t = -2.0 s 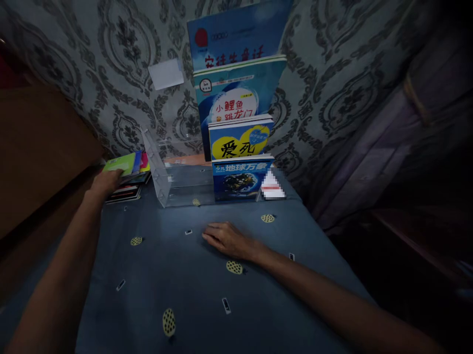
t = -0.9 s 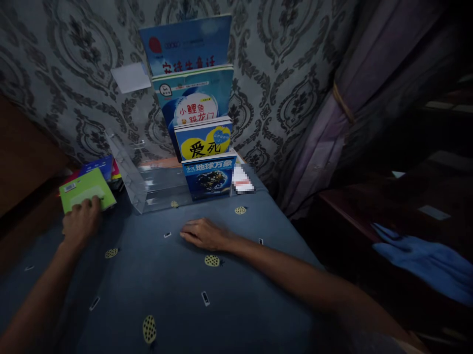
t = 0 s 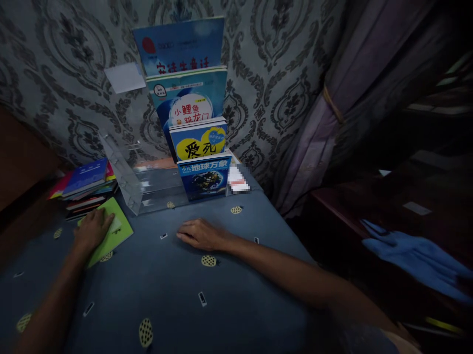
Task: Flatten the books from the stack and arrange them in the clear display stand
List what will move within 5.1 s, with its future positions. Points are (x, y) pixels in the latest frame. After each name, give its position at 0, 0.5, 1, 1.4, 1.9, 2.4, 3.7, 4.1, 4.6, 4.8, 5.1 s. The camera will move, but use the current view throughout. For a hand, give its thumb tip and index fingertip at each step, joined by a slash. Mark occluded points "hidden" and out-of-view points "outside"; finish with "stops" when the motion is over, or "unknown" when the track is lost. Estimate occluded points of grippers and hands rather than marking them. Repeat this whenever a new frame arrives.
green paperback book with a girl on the cover: (106, 231) (107, 235) (110, 247) (117, 258) (137, 263) (162, 256) (203, 241) (206, 241) (205, 241) (204, 242) (196, 250)
left hand: (112, 214)/(106, 210) (111, 214)/(103, 209) (114, 224)/(109, 217) (123, 234)/(120, 223) (144, 238)/(140, 225) (170, 230)/(167, 217) (193, 219)/(196, 212) (193, 218)/(195, 211) (186, 218)/(188, 214) (187, 219)/(189, 213) (190, 222)/(198, 212)
right hand: (178, 237)/(182, 240) (178, 236)/(180, 239) (178, 235)/(184, 241) (178, 235)/(183, 241) (178, 235)/(183, 240) (181, 233)/(181, 233) (199, 225)/(189, 215) (211, 219)/(207, 207) (214, 216)/(208, 205) (215, 213)/(209, 205) (219, 208)/(215, 208)

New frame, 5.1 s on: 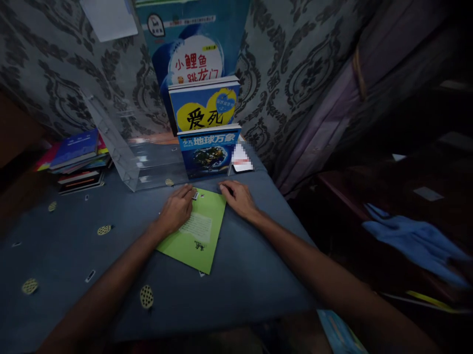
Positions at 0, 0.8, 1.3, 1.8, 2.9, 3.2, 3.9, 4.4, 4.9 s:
green paperback book with a girl on the cover: (195, 226) (198, 226) (198, 226) (197, 226) (195, 213) stops
left hand: (189, 200)/(198, 190) (224, 217)/(228, 200) (224, 217)/(227, 202) (222, 219)/(227, 208) (208, 191)/(207, 187) (180, 193)/(181, 190) (206, 191)/(208, 182) (207, 192)/(210, 182) (207, 193)/(211, 186)
right hand: (221, 186)/(216, 187) (226, 186)/(224, 195) (226, 187)/(225, 197) (226, 188)/(224, 197) (208, 184)/(200, 182) (207, 188)/(201, 188) (212, 186)/(201, 181) stops

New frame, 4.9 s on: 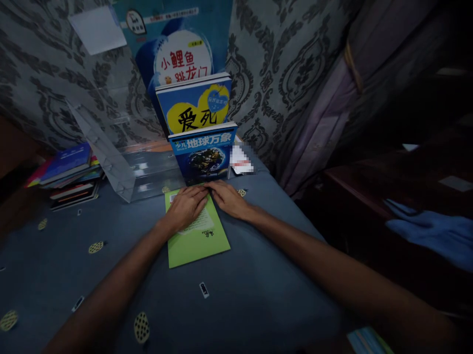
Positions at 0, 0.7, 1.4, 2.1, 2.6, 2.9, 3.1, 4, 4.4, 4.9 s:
left hand: (206, 199)/(210, 192) (208, 210)/(212, 198) (209, 215)/(215, 207) (214, 228)/(220, 218) (216, 233)/(224, 227) (219, 241)/(227, 235) (219, 246)/(229, 239) (222, 265)/(228, 253) (206, 273)/(219, 256) (199, 280)/(207, 257)
right hand: (213, 192)/(200, 188) (217, 201)/(202, 192) (219, 206)/(204, 200) (223, 210)/(206, 207) (224, 214)/(208, 212) (224, 217)/(208, 215) (226, 219)/(209, 218) (237, 249)/(214, 242) (237, 260)/(216, 252) (231, 269)/(212, 258)

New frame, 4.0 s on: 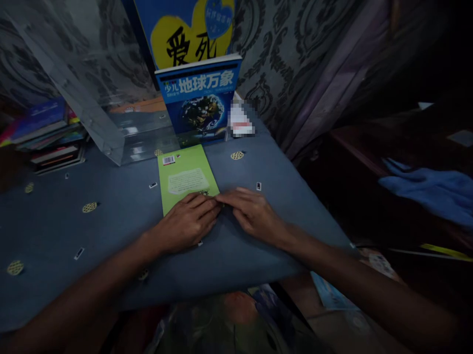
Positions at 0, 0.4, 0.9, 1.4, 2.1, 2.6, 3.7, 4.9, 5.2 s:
left hand: (216, 218)/(223, 208) (202, 226)/(214, 211) (194, 231)/(202, 213) (177, 235)/(181, 218) (163, 227)/(174, 210) (163, 202)/(170, 190) (163, 166)/(166, 162) (202, 161)/(206, 150) (203, 161)/(207, 151)
right hand: (232, 204)/(209, 198) (231, 215)/(212, 208) (226, 221)/(207, 213) (203, 228)/(187, 220) (174, 220)/(164, 210) (170, 208)/(162, 192) (198, 163)/(195, 151) (206, 169)/(201, 147) (207, 172)/(199, 162)

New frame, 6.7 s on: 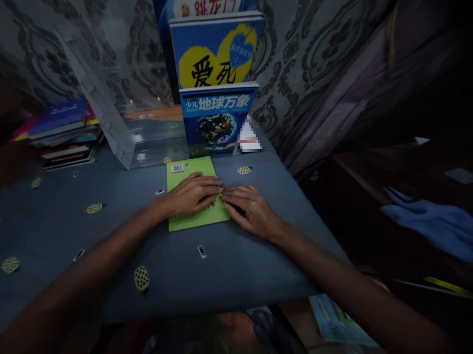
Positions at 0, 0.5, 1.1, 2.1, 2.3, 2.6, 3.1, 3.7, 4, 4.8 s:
green paperback book with a girl on the cover: (196, 192) (194, 191) (195, 193) (193, 193) (194, 191) (196, 192) (199, 216) (209, 280) (206, 282) (203, 197)
left hand: (216, 197)/(225, 191) (216, 209)/(228, 202) (218, 229)/(231, 220) (173, 234)/(189, 222) (170, 211)/(180, 198) (173, 182)/(178, 171) (176, 206)/(182, 187) (179, 271)/(187, 236) (166, 247)/(184, 231) (179, 213)/(176, 186)
right hand: (224, 203)/(212, 199) (227, 217)/(215, 211) (230, 229)/(225, 230) (225, 229)/(214, 215) (221, 220)/(212, 202) (210, 188)/(205, 175) (210, 216)/(206, 190) (244, 301)/(216, 275) (232, 287)/(211, 268) (220, 196)/(219, 185)

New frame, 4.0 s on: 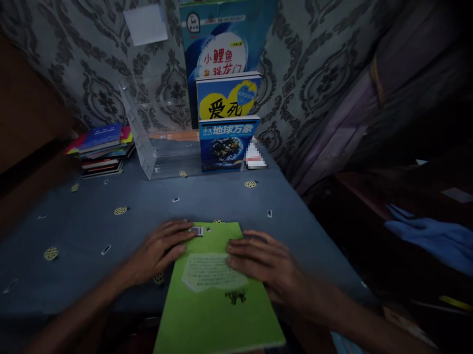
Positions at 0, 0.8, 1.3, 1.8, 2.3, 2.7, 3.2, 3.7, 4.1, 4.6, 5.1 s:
green paperback book with a girl on the cover: (217, 276) (214, 204) (212, 207) stops
left hand: (182, 244)/(197, 232) (194, 217)/(191, 194) (191, 201)/(192, 191) (192, 194)/(193, 184) (193, 193)/(197, 183) (201, 195)/(201, 182) (203, 196)/(208, 182) (206, 196)/(211, 182) (214, 193)/(220, 180) (223, 191)/(228, 179) (225, 188)/(230, 180)
right hand: (240, 280)/(223, 262) (230, 204)/(228, 195) (232, 210)/(228, 202) (229, 206)/(227, 201) (208, 198)/(207, 185) (208, 197)/(207, 184) (208, 198)/(205, 182) (209, 197)/(211, 181) (227, 187)/(218, 172) (236, 194)/(223, 190) (226, 203)/(222, 188)

